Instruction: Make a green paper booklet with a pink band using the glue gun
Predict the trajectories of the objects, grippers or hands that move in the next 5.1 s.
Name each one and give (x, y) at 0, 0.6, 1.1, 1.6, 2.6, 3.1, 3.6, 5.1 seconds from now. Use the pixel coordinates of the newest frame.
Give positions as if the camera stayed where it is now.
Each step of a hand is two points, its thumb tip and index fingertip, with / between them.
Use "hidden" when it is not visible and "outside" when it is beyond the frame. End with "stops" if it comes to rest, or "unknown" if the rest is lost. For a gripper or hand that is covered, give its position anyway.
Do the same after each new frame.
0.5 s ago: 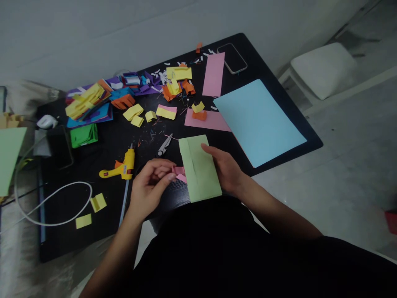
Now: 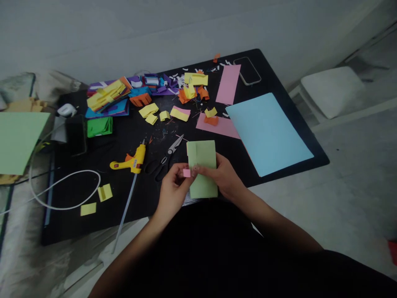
green paper booklet with pink band: (202, 169) (201, 168) (196, 167) (194, 166) (196, 172) (197, 170) (196, 173) (197, 176)
black-handled scissors: (168, 156) (168, 156) (168, 156) (168, 156) (168, 156) (168, 156) (168, 156) (161, 165)
left hand: (198, 172)/(193, 169) (189, 168)/(189, 179) (175, 167)/(175, 178) (174, 165)/(174, 163) (195, 185)/(191, 169) (186, 183)/(187, 168) (183, 177)/(184, 170) (152, 184)/(147, 181)
right hand: (193, 167)/(197, 157) (194, 164)/(201, 154) (194, 166)/(194, 156) (205, 155)/(197, 157) (193, 165)/(198, 150) (195, 162)/(201, 157) (191, 172)/(201, 161) (190, 158)/(194, 151)

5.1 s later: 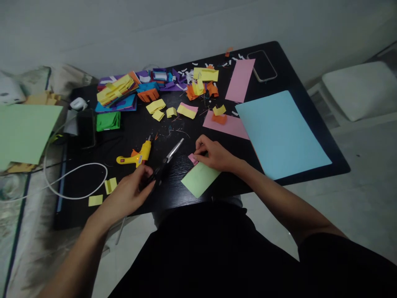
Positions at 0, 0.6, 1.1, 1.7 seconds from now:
black-handled scissors: (166, 162) (172, 173) stops
left hand: (156, 181)/(151, 178) (162, 188)/(159, 182) (164, 186)/(160, 182) (164, 185)/(160, 184)

